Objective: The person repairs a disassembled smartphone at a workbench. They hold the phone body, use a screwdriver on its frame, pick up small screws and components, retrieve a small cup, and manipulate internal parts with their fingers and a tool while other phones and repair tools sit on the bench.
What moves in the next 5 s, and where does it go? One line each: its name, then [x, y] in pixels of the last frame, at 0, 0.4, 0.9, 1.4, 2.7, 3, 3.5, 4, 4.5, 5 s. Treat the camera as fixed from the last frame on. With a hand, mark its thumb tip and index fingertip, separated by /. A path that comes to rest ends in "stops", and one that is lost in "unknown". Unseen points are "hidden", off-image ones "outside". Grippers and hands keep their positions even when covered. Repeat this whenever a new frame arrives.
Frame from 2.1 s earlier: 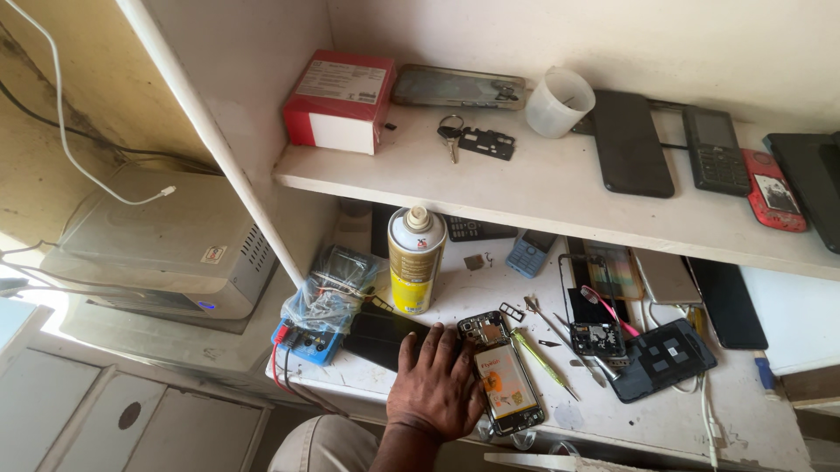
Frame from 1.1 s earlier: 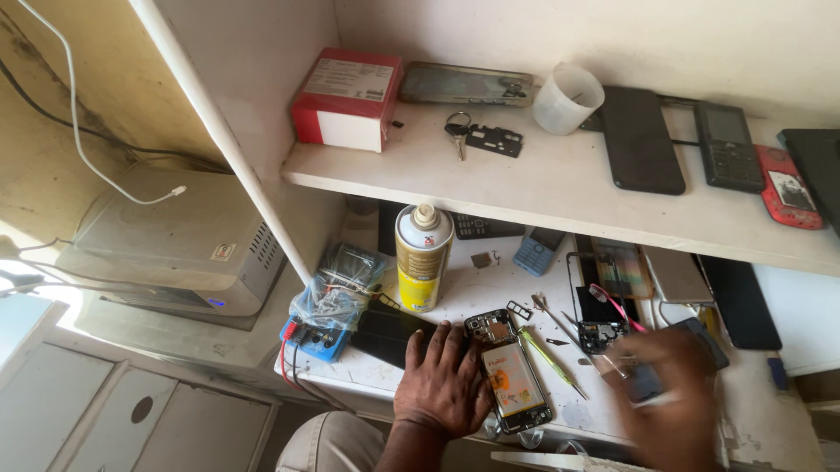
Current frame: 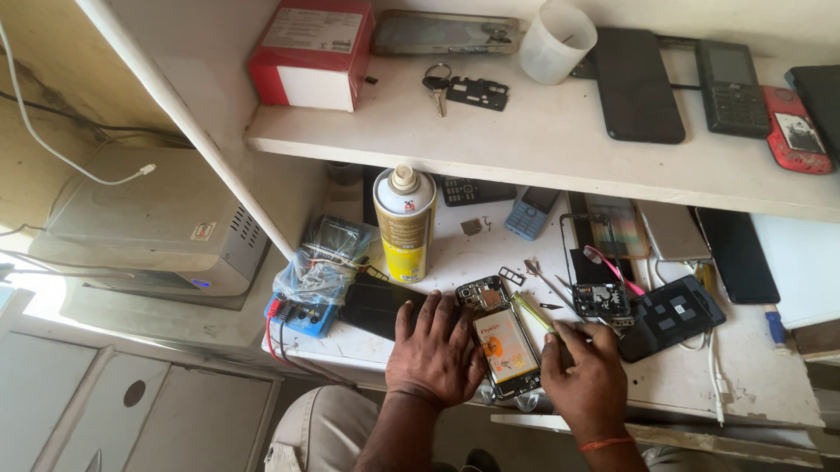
black phone midframe: [595, 275] [595, 275] [595, 275] [595, 275] [658, 277] stops
dark blue phone back panel: [669, 317] [669, 317] [669, 317] [669, 317] [642, 330] [659, 329] stops
right hand: [549, 339]/[558, 321] [549, 339]/[557, 323] [548, 341]/[556, 325] [548, 341]/[555, 325] [633, 309]/[689, 287] [654, 325]/[721, 307] [640, 390]/[644, 378] [638, 382]/[642, 378] [643, 391]/[644, 383] [643, 402]/[643, 394]

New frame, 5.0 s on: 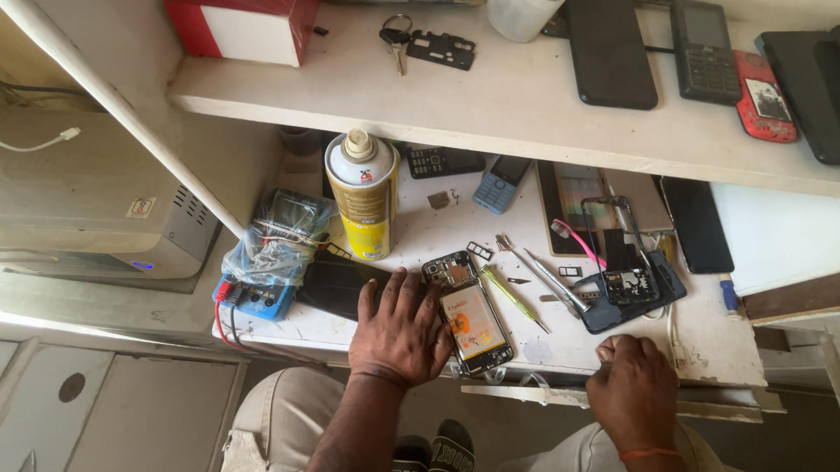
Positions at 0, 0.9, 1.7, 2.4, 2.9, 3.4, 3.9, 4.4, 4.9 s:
dark blue phone back panel: [625, 300] [625, 300] [625, 300] [626, 299] [663, 267] stops
right hand: [604, 368]/[605, 361] [606, 360]/[608, 354] [533, 373]/[541, 386] [587, 339]/[607, 324] [620, 313]/[629, 308] [497, 326]/[506, 306] [543, 306]/[556, 294] [556, 301]/[563, 286] [546, 297]/[558, 278]

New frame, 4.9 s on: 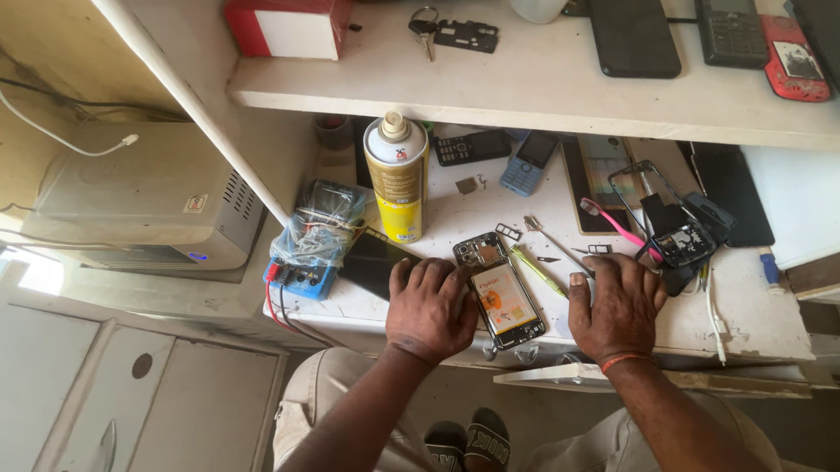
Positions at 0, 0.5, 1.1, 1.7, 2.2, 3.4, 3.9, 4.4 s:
black phone back cover with camera rings: [373, 265] [384, 274] [385, 297] [283, 267] [305, 241] stops
left hand: [469, 298]/[464, 266] [447, 354]/[446, 304] [364, 341]/[377, 304] [266, 301]/[267, 296] [295, 281]/[318, 283] [441, 274]/[430, 292] [454, 286]/[437, 297] [453, 292]/[436, 292]

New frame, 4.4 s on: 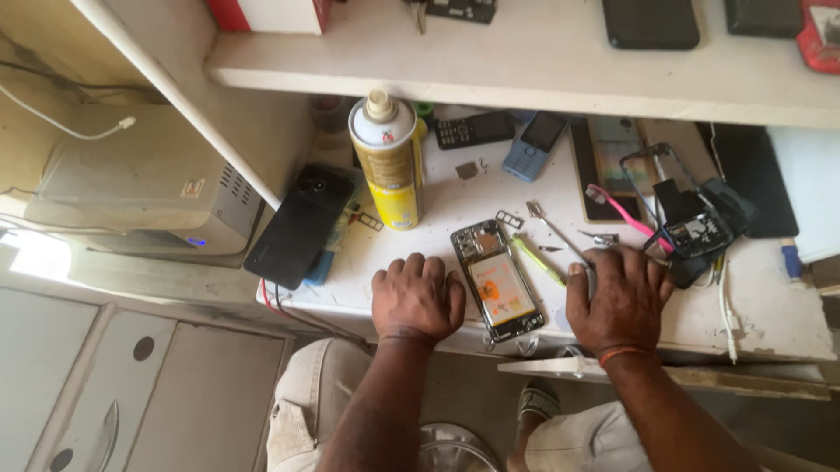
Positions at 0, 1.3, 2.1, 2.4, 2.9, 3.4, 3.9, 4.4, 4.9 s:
yellow spray can: [388, 161] [388, 161] [388, 161] [414, 170] [418, 173] [385, 173] [367, 190] [356, 186] [356, 186]
left hand: [453, 280]/[436, 280] [453, 281]/[436, 285] [456, 292]/[440, 279] [460, 292]/[442, 287] [466, 291]/[447, 280] [465, 304]/[448, 279] [458, 289]/[427, 253] [440, 303]/[431, 290] [450, 285]/[431, 285]
right hand: [574, 269]/[588, 255] [579, 277]/[591, 257] [396, 233]/[466, 137] [397, 218]/[421, 158] [407, 225]/[427, 169] [367, 216]/[406, 157] [352, 240]/[390, 182] [402, 266]/[435, 210] [595, 284]/[598, 271]

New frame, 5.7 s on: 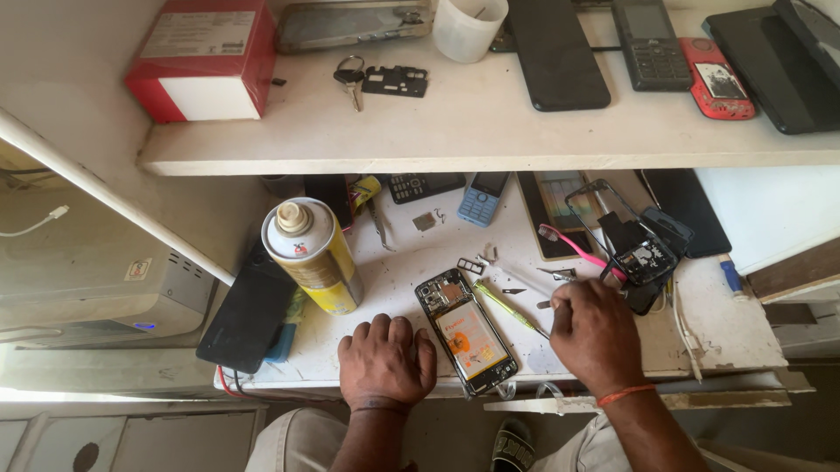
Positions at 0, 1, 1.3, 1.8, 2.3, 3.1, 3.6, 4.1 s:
green screwdriver: [507, 308] [503, 301] [503, 301] [552, 272] [546, 268] [546, 271] stops
metal scalpel handle: [520, 279] [495, 299] [498, 302] [540, 252] [535, 252] [533, 257] [533, 265] [533, 265]
left hand: [422, 335]/[404, 339] [422, 335]/[405, 337] [422, 335]/[405, 339] [424, 336]/[405, 339] [422, 335]/[404, 339] [422, 335]/[405, 338] [423, 335]/[406, 339] [446, 336]/[415, 303]
right hand: [564, 302]/[562, 303] [526, 319]/[530, 311] [518, 319]/[529, 319] [564, 289]/[566, 296] [559, 280]/[563, 283] [543, 286]/[560, 277] [558, 281]/[574, 267] [490, 303]/[484, 288]

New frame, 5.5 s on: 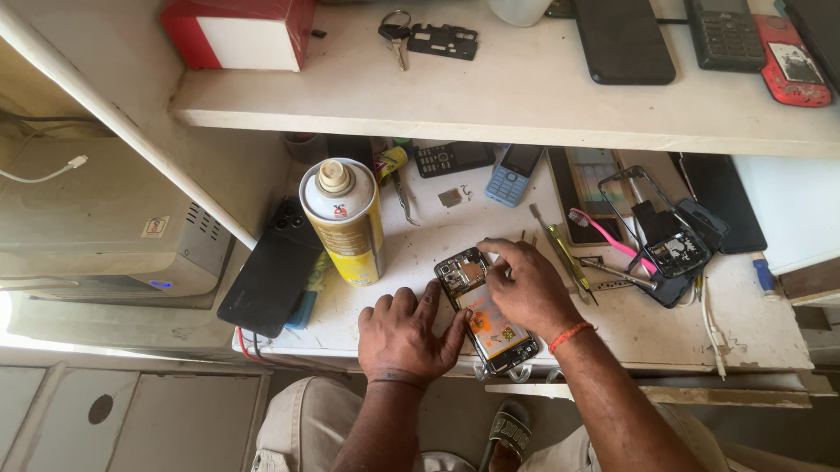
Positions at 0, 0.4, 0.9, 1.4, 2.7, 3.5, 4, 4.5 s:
right hand: [496, 270]/[484, 249] [493, 266]/[480, 252] [491, 262]/[478, 252] [483, 256]/[474, 251] [483, 252]/[478, 255] [486, 263]/[476, 255] [478, 269]/[473, 261] [478, 270]/[474, 259]

